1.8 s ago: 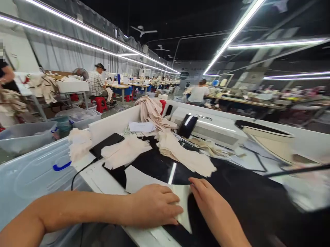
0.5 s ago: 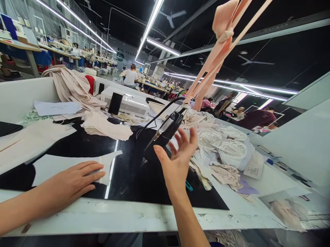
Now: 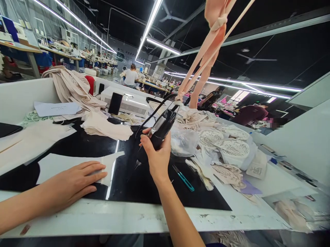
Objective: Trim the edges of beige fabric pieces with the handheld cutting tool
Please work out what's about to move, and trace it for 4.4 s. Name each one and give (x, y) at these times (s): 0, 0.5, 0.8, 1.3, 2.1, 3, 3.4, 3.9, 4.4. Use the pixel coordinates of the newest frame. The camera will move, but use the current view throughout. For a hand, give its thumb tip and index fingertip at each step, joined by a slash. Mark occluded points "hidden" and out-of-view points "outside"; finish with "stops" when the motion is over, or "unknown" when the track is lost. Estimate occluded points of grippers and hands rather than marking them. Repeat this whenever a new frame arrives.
black handheld cutting tool: (160, 132) (154, 139) (157, 139) (153, 141) (147, 144) (144, 146) stops
pale curved fabric piece: (75, 171) (83, 164) (91, 161) (92, 161) (87, 163) (84, 162) stops
left hand: (95, 184)/(108, 176) (101, 176)/(107, 175) (108, 182)/(105, 180) (115, 178)/(110, 183) (114, 177)/(112, 183) (105, 175)/(111, 182) (110, 179)/(114, 181) (111, 180)/(114, 179) (109, 178)/(112, 180)
right hand: (139, 134)/(151, 132) (132, 138)/(145, 138) (134, 142)/(149, 132) (129, 143)/(143, 135) (126, 145)/(139, 139) (124, 144)/(137, 142) (124, 144)/(137, 143) (124, 144)/(135, 144) (122, 145)/(131, 145)

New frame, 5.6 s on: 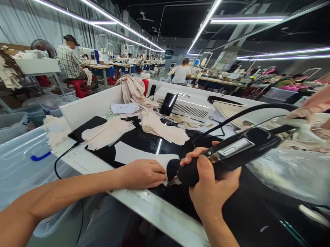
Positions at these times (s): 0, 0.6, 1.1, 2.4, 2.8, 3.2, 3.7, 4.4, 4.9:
black handheld cutting tool: (229, 155) (236, 154) (234, 155) (231, 157) (231, 154) (233, 155) (230, 153) stops

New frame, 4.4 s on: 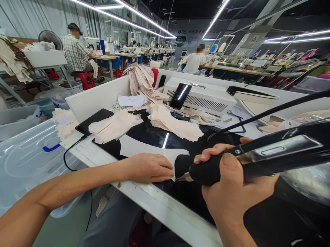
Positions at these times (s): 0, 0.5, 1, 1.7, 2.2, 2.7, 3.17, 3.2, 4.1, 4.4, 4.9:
black handheld cutting tool: (264, 155) (264, 156) (263, 154) (262, 151) (270, 168) (304, 152) (297, 146) (298, 147) (283, 146) (296, 151) (293, 152)
pale curved fabric piece: (150, 150) (149, 150) (150, 150) (149, 151) (147, 157) (146, 164) (142, 164) (141, 164) stops
left hand: (170, 179)/(171, 178) (170, 179)/(172, 178) (169, 179)/(172, 179) (168, 179)/(173, 179) (167, 193)/(167, 189) (172, 181)/(171, 182) (182, 183)/(183, 178) (182, 183)/(182, 177) (178, 179)/(177, 176) (178, 179)/(178, 176) (179, 182)/(179, 177)
right hand: (213, 148)/(243, 144) (215, 144)/(244, 141) (213, 143)/(241, 142) (211, 140)/(236, 140) (223, 153)/(241, 149) (251, 138)/(265, 145) (248, 135)/(261, 141) (247, 135)/(260, 141) (241, 137)/(248, 143) (247, 140)/(252, 143) (243, 141)/(255, 144)

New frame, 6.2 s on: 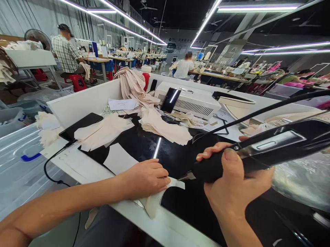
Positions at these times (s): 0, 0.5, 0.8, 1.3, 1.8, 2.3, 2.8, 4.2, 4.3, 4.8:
black handheld cutting tool: (263, 151) (253, 148) (263, 153) (264, 157) (274, 161) (277, 166) (287, 185) (256, 161) (255, 161) (245, 153)
left hand: (165, 183)/(162, 183) (166, 183)/(162, 183) (166, 183)/(162, 184) (167, 181)/(161, 184) (167, 182)/(162, 183) (154, 178)/(165, 180) (148, 180)/(155, 189) (172, 230)/(171, 190) (172, 230)/(171, 191) (168, 233)/(170, 193)
right hand: (216, 141)/(238, 142) (211, 141)/(233, 142) (218, 145)/(243, 145) (215, 148)/(236, 146) (221, 149)/(244, 149) (219, 154)/(248, 154) (224, 163)/(263, 167) (211, 148)/(234, 147) (210, 148)/(233, 147) (201, 145)/(224, 143)

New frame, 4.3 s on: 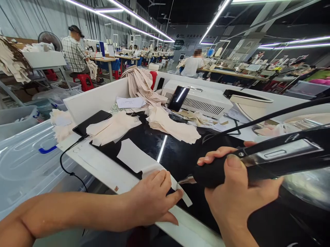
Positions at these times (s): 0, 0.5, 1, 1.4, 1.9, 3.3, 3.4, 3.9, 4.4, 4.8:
black handheld cutting tool: (267, 159) (256, 151) (245, 147) (248, 150) (251, 156) (245, 149) (244, 148) (262, 152) (275, 176) (278, 178)
pale curved fabric piece: (146, 166) (145, 165) (144, 162) (145, 161) (146, 162) (146, 161) (146, 161) (154, 165) (158, 172) (155, 170)
left hand: (177, 225)/(177, 188) (173, 228)/(176, 190) (168, 225)/(173, 191) (162, 212)/(172, 187) (158, 218)/(167, 188) (158, 218)/(167, 188) (160, 215)/(168, 186) (141, 168)/(149, 174) (152, 177)/(150, 185) (169, 191)/(169, 198)
right hand: (219, 145)/(244, 145) (210, 142)/(234, 142) (209, 137)/(221, 140) (207, 141)/(219, 147) (207, 146)/(222, 151) (205, 139)/(219, 142) (206, 139)/(218, 143) (221, 139)/(240, 145) (228, 158)/(253, 154) (226, 159)/(254, 156)

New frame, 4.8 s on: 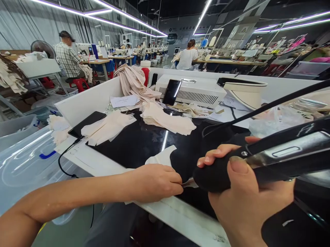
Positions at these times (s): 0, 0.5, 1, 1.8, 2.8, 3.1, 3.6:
black handheld cutting tool: (269, 159) (262, 165) (255, 167) (251, 161) (253, 151) (253, 156) (253, 160)
pale curved fabric piece: (155, 166) (154, 168) (155, 169) (155, 171) (157, 176) (161, 179) (159, 179)
left hand: (170, 186)/(171, 193) (168, 179)/(172, 183) (168, 179)/(174, 183) (164, 180)/(177, 187) (161, 182)/(181, 192) (167, 196)/(183, 193) (170, 187)/(173, 187)
right hand: (217, 145)/(246, 140) (219, 150)/(247, 140) (217, 155)/(251, 141) (221, 146)/(249, 137) (216, 135)/(244, 131) (215, 141)/(245, 134) (214, 144)/(243, 136)

